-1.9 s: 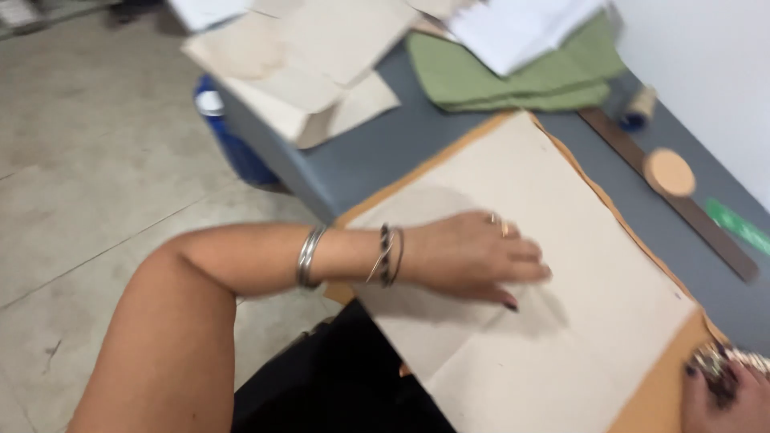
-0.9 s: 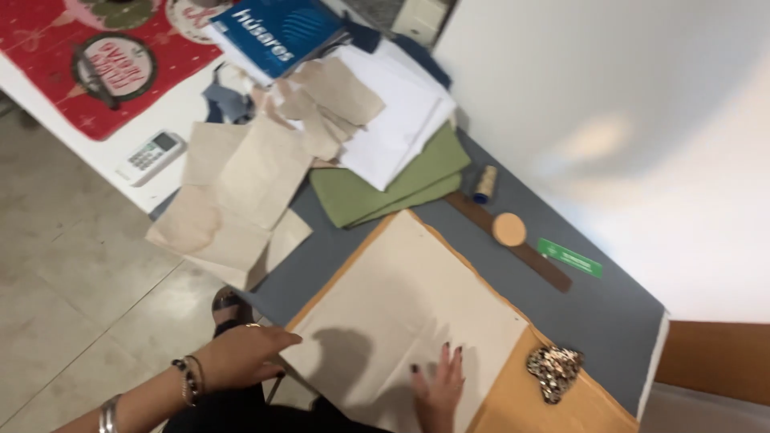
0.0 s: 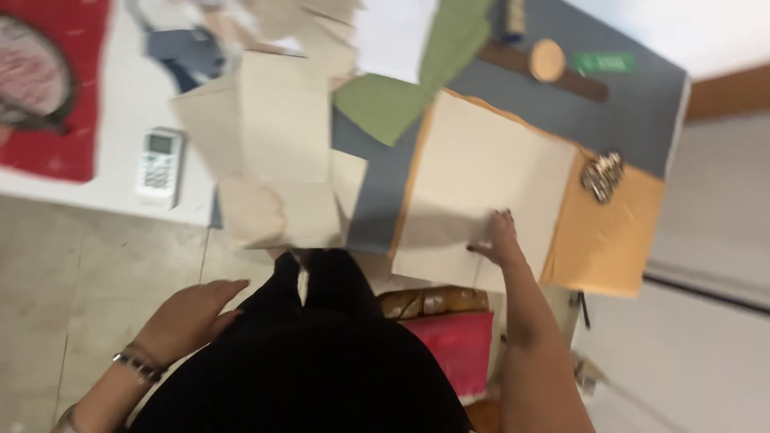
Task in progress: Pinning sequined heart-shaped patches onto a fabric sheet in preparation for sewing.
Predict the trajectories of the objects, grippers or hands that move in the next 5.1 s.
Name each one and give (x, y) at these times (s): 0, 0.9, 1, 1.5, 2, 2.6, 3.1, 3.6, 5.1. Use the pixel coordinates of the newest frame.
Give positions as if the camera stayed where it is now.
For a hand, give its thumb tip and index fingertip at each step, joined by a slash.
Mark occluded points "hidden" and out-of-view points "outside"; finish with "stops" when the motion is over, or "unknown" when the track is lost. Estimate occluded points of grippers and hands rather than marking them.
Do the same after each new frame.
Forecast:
stack of white and green fabrics: (403, 51) (407, 3) (399, 2) (414, 8) (406, 17) outside (400, 29) (383, 37) (381, 29)
left hand: (235, 315)/(246, 282) (359, 72)/(371, 26) (353, 74)/(361, 21) (344, 69)/(360, 54) (355, 124)/(384, 67) (351, 98)/(351, 42) (342, 99)/(352, 91) (345, 107)/(353, 100) (346, 123)/(358, 108)
right hand: (469, 248)/(496, 212) (413, 49)/(433, 42) (398, 38)/(431, 33) (413, 88)/(432, 74) (409, 58)/(431, 45) (368, 6)/outside (431, 42)/(461, 38) (421, 59)/(441, 39) outside

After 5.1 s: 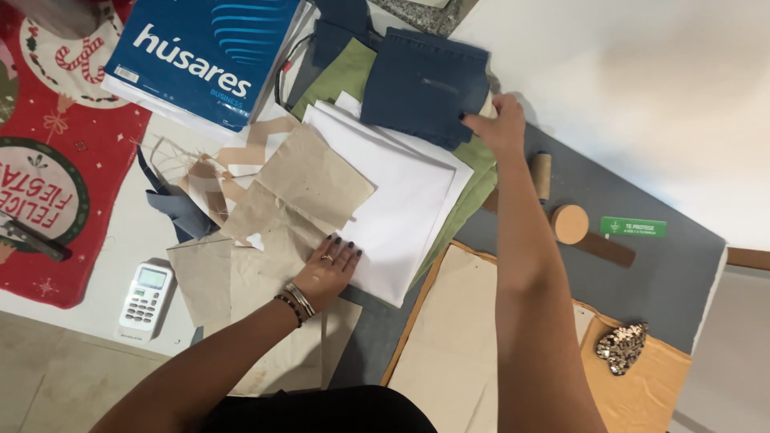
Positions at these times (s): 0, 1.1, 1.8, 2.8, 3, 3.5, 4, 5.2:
blue denim pocket piece: (425, 88) (339, 230) (262, 358) outside (309, 432) outside outside outside
left hand: (347, 267)/(362, 253) (333, 249)/(335, 262) (274, 320)/(274, 325) (313, 362)/(314, 340) (308, 399)/(308, 378) outside outside outside
right hand: (466, 117)/(495, 107) (331, 296)/(331, 270) (316, 347)/(322, 326) (354, 335)/(351, 319) (346, 385)/(346, 358) outside outside outside

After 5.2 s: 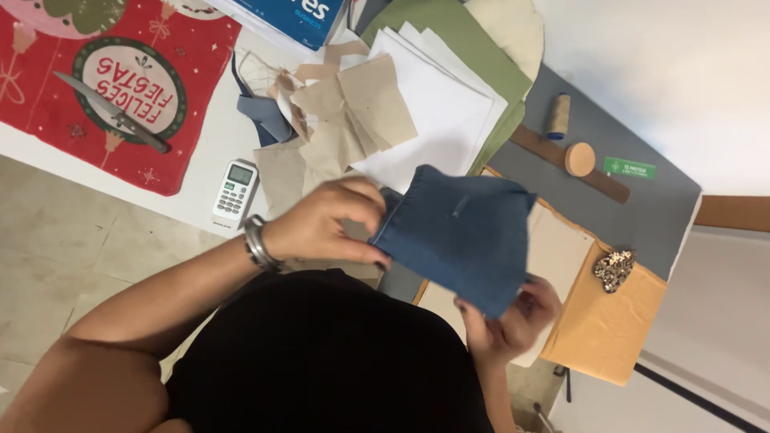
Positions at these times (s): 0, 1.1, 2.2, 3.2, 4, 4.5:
blue denim pocket piece: (460, 237) (404, 213) (390, 90) hidden hidden hidden
left hand: (383, 268)/(367, 240) (369, 220)/(378, 200) (251, 237)/(230, 201) outside outside outside
right hand: (459, 293)/(486, 304) (425, 245)/(480, 182) (414, 104)/(418, 102) (143, 325)/(133, 322) outside outside

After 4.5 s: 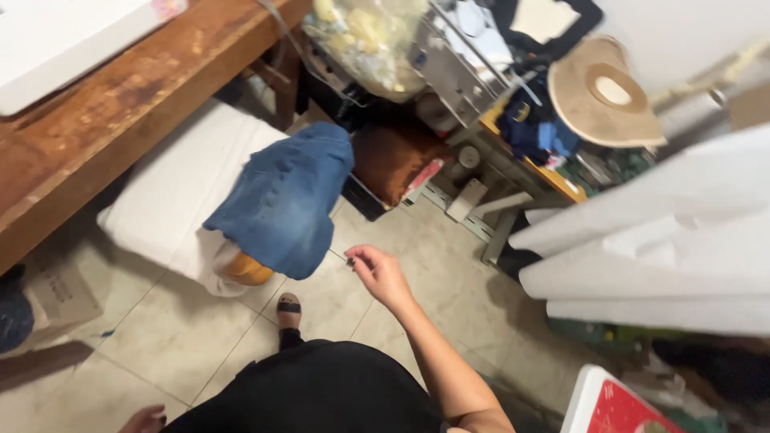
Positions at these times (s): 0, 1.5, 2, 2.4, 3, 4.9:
left hand: (164, 406)/(165, 396) outside outside outside outside unknown
right hand: (355, 261)/(347, 257) outside (47, 180)/(23, 155) (31, 170)/outside (73, 178)/(29, 139) (15, 118)/(14, 116)

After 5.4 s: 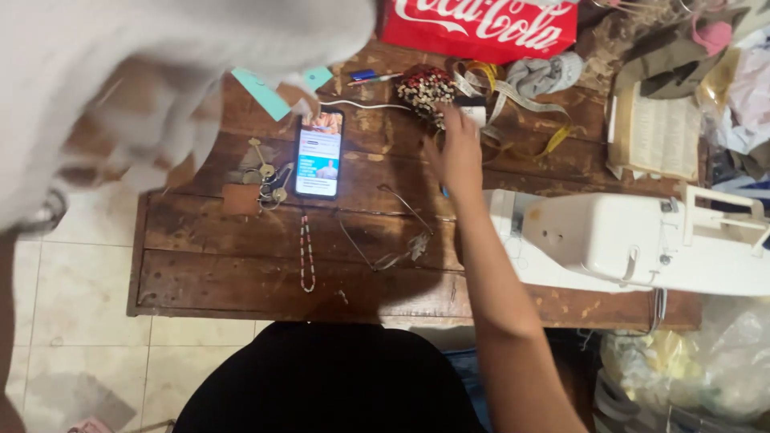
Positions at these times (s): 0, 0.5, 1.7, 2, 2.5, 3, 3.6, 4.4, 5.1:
sequined heart with black loop: (426, 93) (438, 71) (449, 276) (438, 272) (280, 249) (234, 282) (260, 256) (230, 265) (196, 285)
bundle of white and beige patterned cloth: hidden outside (343, 63) (321, 75) stops
thin red and white pencil: (375, 79) (375, 79) (375, 79) (375, 79) (375, 79) (399, 88) (433, 200) (443, 221) (436, 291)
right hand: (428, 144)/(437, 107) (439, 83)/(447, 57) (457, 296)/(472, 274) (438, 289)/(450, 261) (351, 216)/(350, 196) (413, 90)/(418, 87) (465, 203)/(466, 199) (474, 229)/(472, 221) (458, 252)/(445, 256)

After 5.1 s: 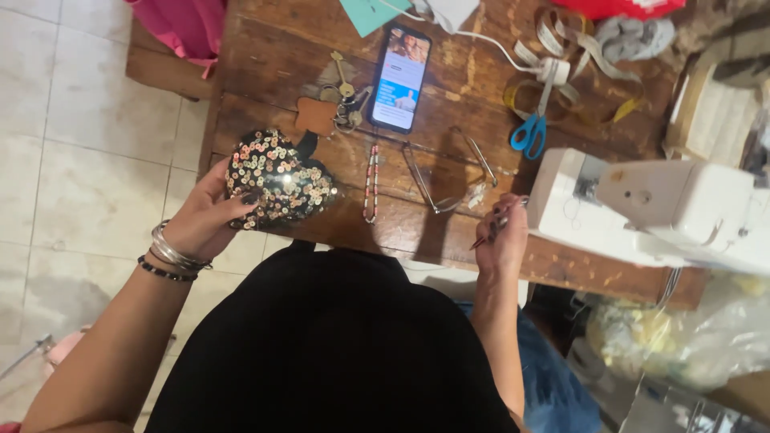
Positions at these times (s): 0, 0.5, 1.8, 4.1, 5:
sequined heart with black loop: (278, 182) (259, 253) outside outside outside
thin red and white pencil: (493, 230) hidden hidden outside hidden
thin-framed eyeglasses: (457, 192) (460, 178) outside hidden hidden
left hand: (260, 204)/(261, 160) (239, 284)/(224, 237) outside outside outside
right hand: (520, 196)/(506, 198) (406, 199)/(399, 195) outside outside outside

